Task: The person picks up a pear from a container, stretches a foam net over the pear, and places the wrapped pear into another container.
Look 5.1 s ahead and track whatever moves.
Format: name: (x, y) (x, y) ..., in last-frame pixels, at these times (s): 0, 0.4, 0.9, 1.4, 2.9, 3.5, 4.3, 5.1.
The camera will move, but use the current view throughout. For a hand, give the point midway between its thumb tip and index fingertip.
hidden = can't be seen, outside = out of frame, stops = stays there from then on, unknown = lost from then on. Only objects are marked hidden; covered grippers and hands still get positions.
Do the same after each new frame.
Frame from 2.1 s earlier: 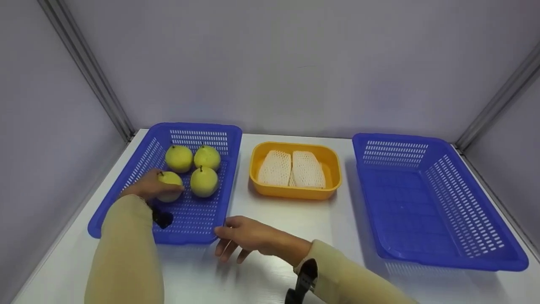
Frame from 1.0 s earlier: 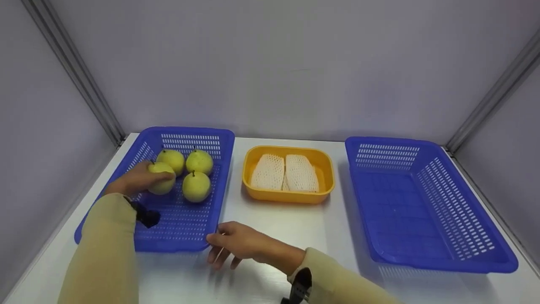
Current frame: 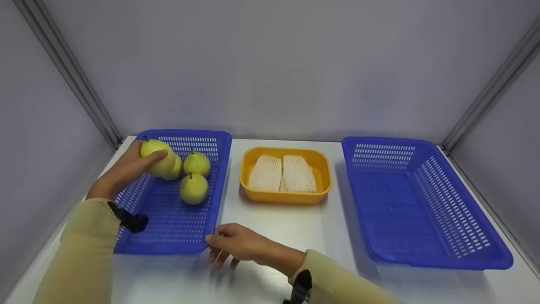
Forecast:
yellow-green pear: (158, 158) (167, 159) (210, 184) (229, 200) (274, 232) (277, 229) (279, 223) (279, 225)
left hand: (163, 147) (171, 148) (215, 169) (236, 189) (273, 230) (275, 225) (277, 220) (273, 211)
right hand: (211, 241) (224, 227) (242, 196) (240, 192) (279, 226) (283, 225) (286, 215) (313, 196)

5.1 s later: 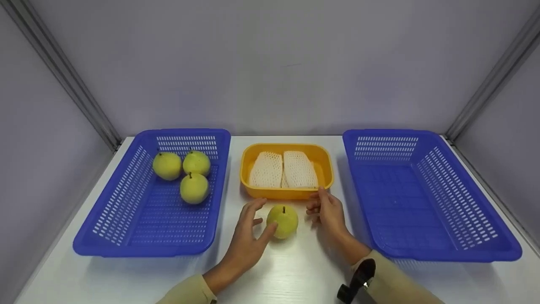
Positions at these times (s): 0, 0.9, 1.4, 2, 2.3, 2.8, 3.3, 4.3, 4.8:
white foam net sleeve: (267, 170) (267, 170) (267, 170) (267, 170) (271, 169) (271, 168) (270, 165) (265, 149) (278, 149)
left hand: (274, 209) (265, 168) (264, 141) (264, 163) (267, 172) (263, 168) (264, 167) (256, 145) (270, 152)
right hand: (315, 191) (317, 190) (317, 190) (317, 191) (316, 191) (315, 191) (317, 192) (310, 194) (299, 197)

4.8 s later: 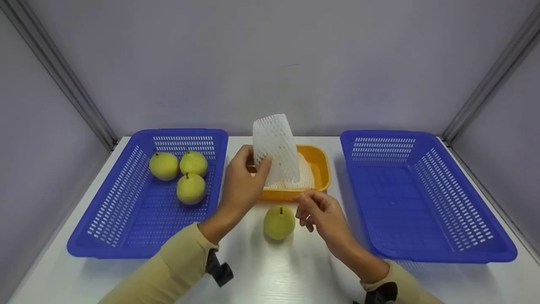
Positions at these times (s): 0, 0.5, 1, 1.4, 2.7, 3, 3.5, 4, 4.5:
white foam net sleeve: (276, 149) (290, 185) (280, 202) (299, 210) (282, 208) (280, 209) (281, 211) stops
left hand: (268, 153) (291, 195) (284, 197) (285, 202) (268, 203) (268, 207) stops
right hand: (297, 198) (300, 197) (293, 201) (289, 203) (295, 205) stops

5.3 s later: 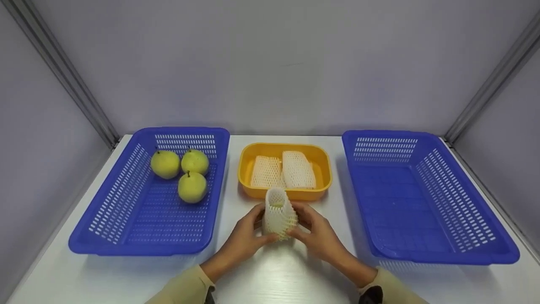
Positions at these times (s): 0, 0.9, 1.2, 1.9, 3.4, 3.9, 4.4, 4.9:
yellow-green pear: (279, 222) (280, 222) (280, 223) (279, 222) (280, 206) (285, 203) stops
white foam net sleeve: (278, 215) (281, 217) (281, 217) (279, 219) (280, 205) (285, 202) stops
left hand: (277, 216) (276, 214) (279, 213) (278, 219) (275, 199) stops
right hand: (287, 214) (287, 218) (284, 215) (285, 218) (291, 203) (299, 199) stops

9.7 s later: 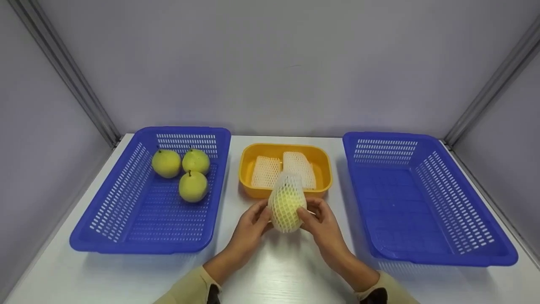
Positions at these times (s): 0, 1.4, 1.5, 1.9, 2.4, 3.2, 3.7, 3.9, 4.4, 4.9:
yellow-green pear: (288, 203) (288, 219) (289, 220) (289, 224) (294, 225) (332, 194) (368, 144) (378, 129) (380, 131) (374, 161)
white foam net sleeve: (288, 202) (289, 215) (290, 218) (290, 224) (296, 221) (335, 190) (371, 141) (381, 126) (382, 127) (374, 158)
left hand: (273, 200) (281, 213) (282, 216) (282, 221) (285, 216) (294, 212) (343, 226) (363, 235) (374, 242) (374, 243)
right hand: (299, 202) (294, 213) (294, 217) (293, 221) (297, 218) (336, 185) (370, 139) (379, 126) (381, 129) (376, 155)

